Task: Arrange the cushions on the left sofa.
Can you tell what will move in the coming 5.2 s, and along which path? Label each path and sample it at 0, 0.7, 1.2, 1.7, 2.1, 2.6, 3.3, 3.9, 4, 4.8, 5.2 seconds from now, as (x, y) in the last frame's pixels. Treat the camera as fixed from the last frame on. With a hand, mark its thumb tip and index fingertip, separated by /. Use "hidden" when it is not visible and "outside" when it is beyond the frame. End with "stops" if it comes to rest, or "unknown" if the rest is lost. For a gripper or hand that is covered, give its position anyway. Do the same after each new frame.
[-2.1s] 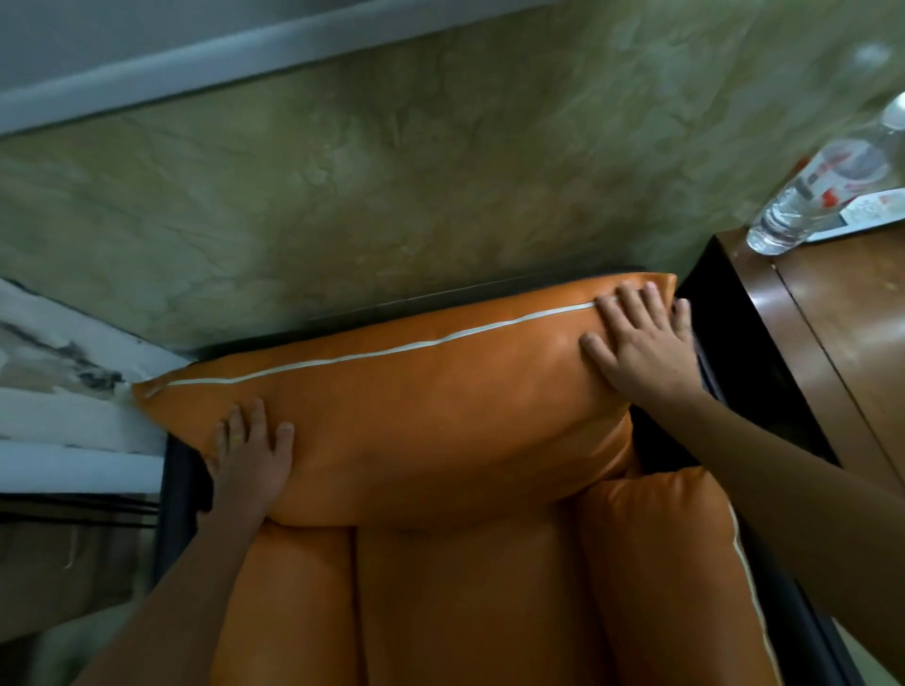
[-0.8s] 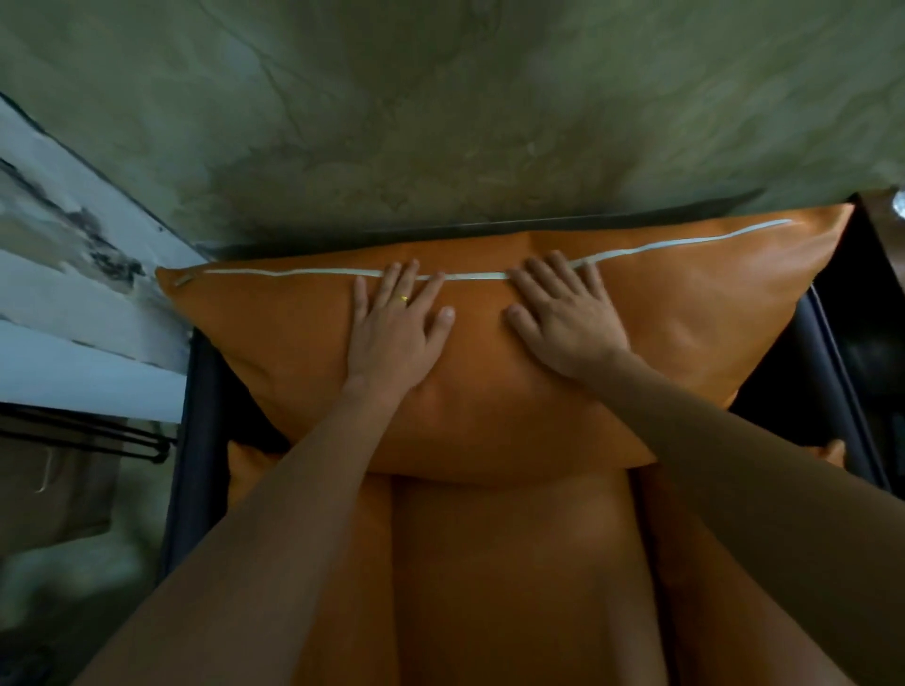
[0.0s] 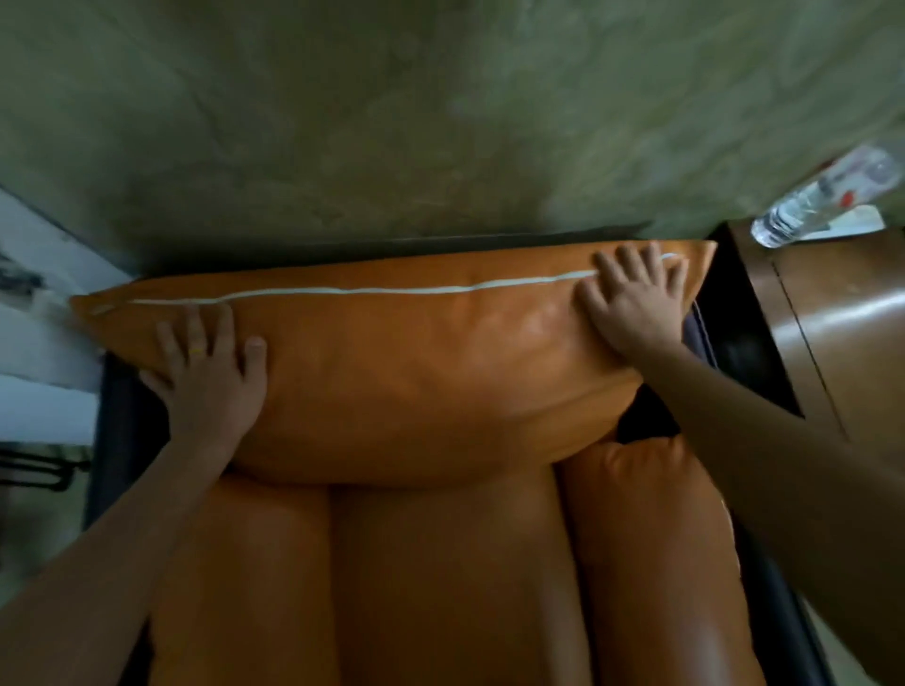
large orange back cushion: (410, 365) (431, 361) (422, 366) (428, 363) (428, 365) (419, 365) (332, 408) stops
small orange cushion: (247, 587) (247, 587) (247, 587) (247, 587) (247, 587) (247, 587) (247, 587) (247, 587) outside (229, 681) outside
left hand: (252, 339)/(222, 308) (360, 414)/(353, 355) (344, 451)/(306, 410) (386, 449)/(372, 407) (353, 464)/(322, 425) (425, 479)/(359, 459) (397, 629)/(366, 586) outside outside outside outside
right hand: (588, 287)/(600, 262) (495, 402)/(493, 355) (485, 453)/(501, 401) (496, 434)/(491, 401) (547, 442)/(578, 402) (472, 459)/(522, 415) (472, 570)/(486, 514) outside outside (178, 560)/(169, 508) outside/(176, 641)

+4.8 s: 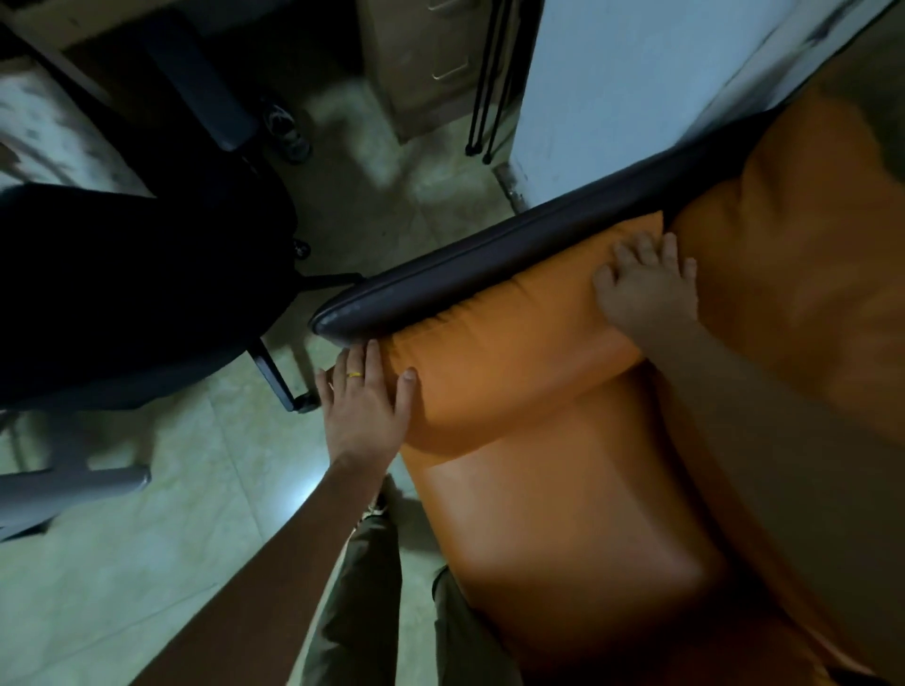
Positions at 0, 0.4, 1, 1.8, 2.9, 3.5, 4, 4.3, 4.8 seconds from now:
small orange cushion: (516, 347) (511, 345) (512, 346) (555, 323) (502, 362) stops
left hand: (407, 367)/(371, 340) (427, 364)/(392, 333) (420, 396)/(339, 345) (491, 361)/(441, 300) (485, 496)/(505, 434) outside outside outside outside
right hand: (607, 267)/(626, 238) (520, 333)/(536, 294) (522, 332)/(537, 292) (568, 303)/(583, 270) (602, 468)/(643, 444) outside outside outside outside

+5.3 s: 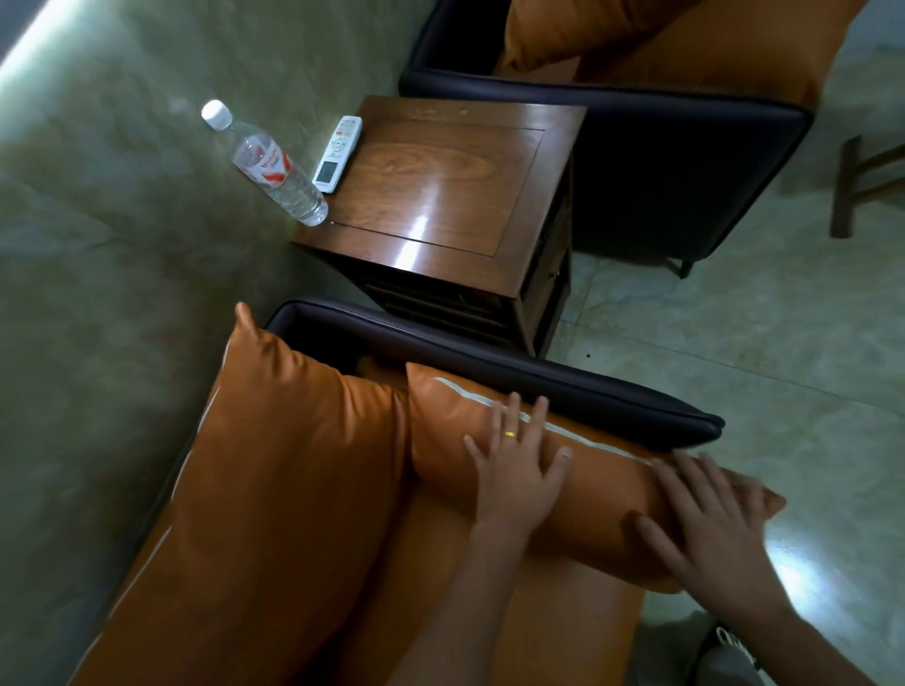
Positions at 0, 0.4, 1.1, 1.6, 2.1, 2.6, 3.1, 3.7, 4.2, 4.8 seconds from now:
small orange cushion with white zipper: (573, 481) (567, 482) (540, 472) (528, 467) (456, 437) (469, 436) (472, 430) (505, 420) stops
left hand: (567, 446)/(543, 396) (509, 445)/(495, 402) (669, 511)/(654, 458) (647, 490)/(636, 459) (508, 431)/(507, 409) (488, 446)/(452, 417) (494, 480)/(454, 447) outside outside outside
right hand: (641, 519)/(655, 473) (645, 526)/(650, 471) (747, 542)/(779, 485) (702, 509)/(732, 467) (560, 459)/(593, 419) (560, 480)/(622, 446) (579, 515)/(623, 456) outside/(662, 657) outside outside

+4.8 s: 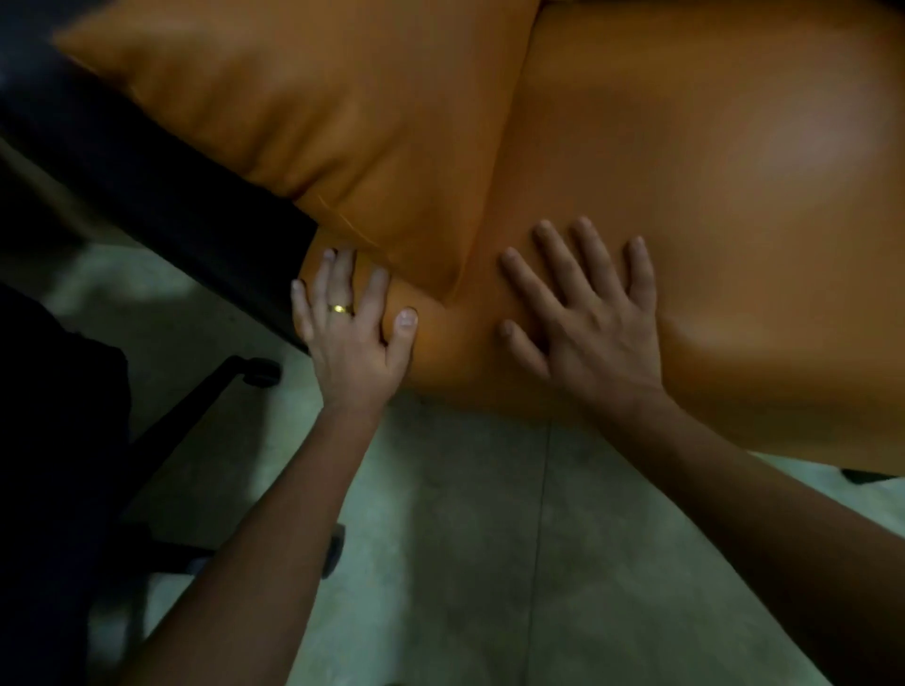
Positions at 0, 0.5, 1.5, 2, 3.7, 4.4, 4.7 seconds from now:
left hand: (408, 303)/(386, 274) (400, 289)/(371, 257) (667, 303)/(657, 240) (668, 290)/(653, 232) outside outside unknown
right hand: (507, 323)/(518, 254) (497, 308)/(509, 240) (775, 330)/(805, 257) (781, 319)/(802, 254) outside outside unknown

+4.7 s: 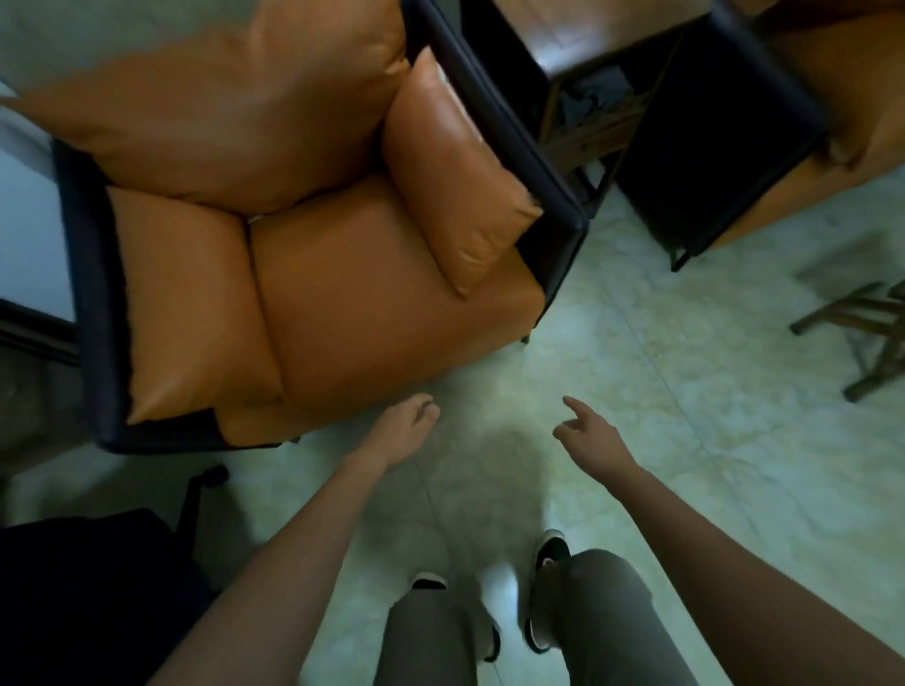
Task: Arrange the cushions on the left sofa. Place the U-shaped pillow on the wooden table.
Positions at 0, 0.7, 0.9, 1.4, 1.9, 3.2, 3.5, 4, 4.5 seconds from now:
left hand: (435, 406)/(429, 398) (669, 452)/(641, 429) (786, 436)/(747, 412) (885, 269)/(854, 266) (896, 104)/(888, 100) outside outside outside outside
right hand: (555, 427)/(563, 398) outside/(894, 442) outside outside outside outside outside outside outside

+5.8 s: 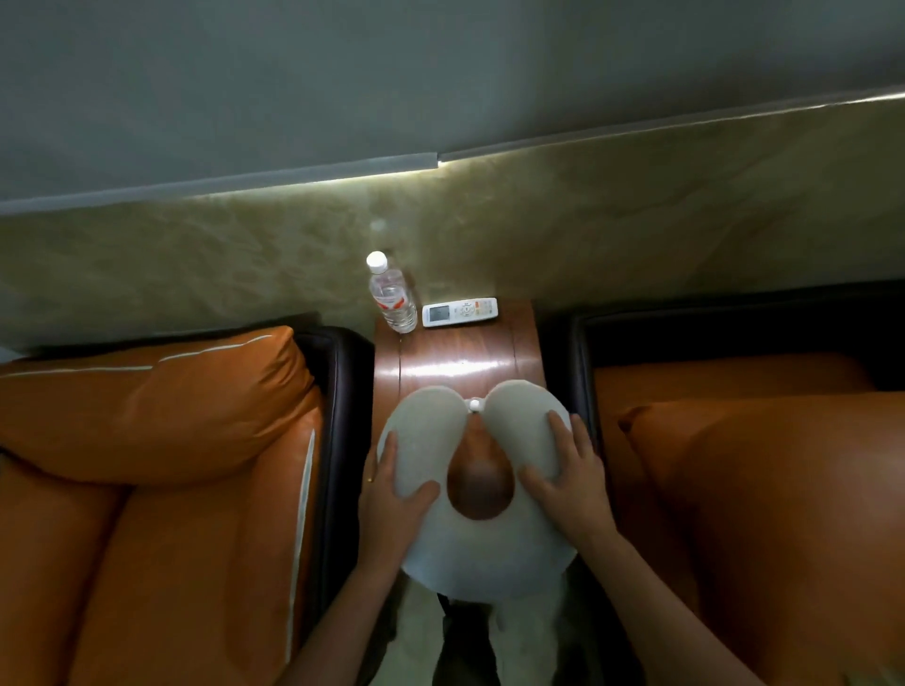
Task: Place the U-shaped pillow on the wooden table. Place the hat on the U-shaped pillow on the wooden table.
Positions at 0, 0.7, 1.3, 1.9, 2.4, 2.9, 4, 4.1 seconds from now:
light grey U-shaped neck pillow: (478, 502) (428, 411) stops
left hand: (433, 481)/(387, 430) (393, 400)/(362, 366) (395, 399)/(362, 364) (429, 495)/(420, 452) (526, 594)/(532, 566) outside outside outside
right hand: (522, 467)/(555, 410) (460, 386)/(487, 347) (465, 392)/(487, 350) (485, 482)/(505, 434) (593, 601)/(620, 555) outside outside outside

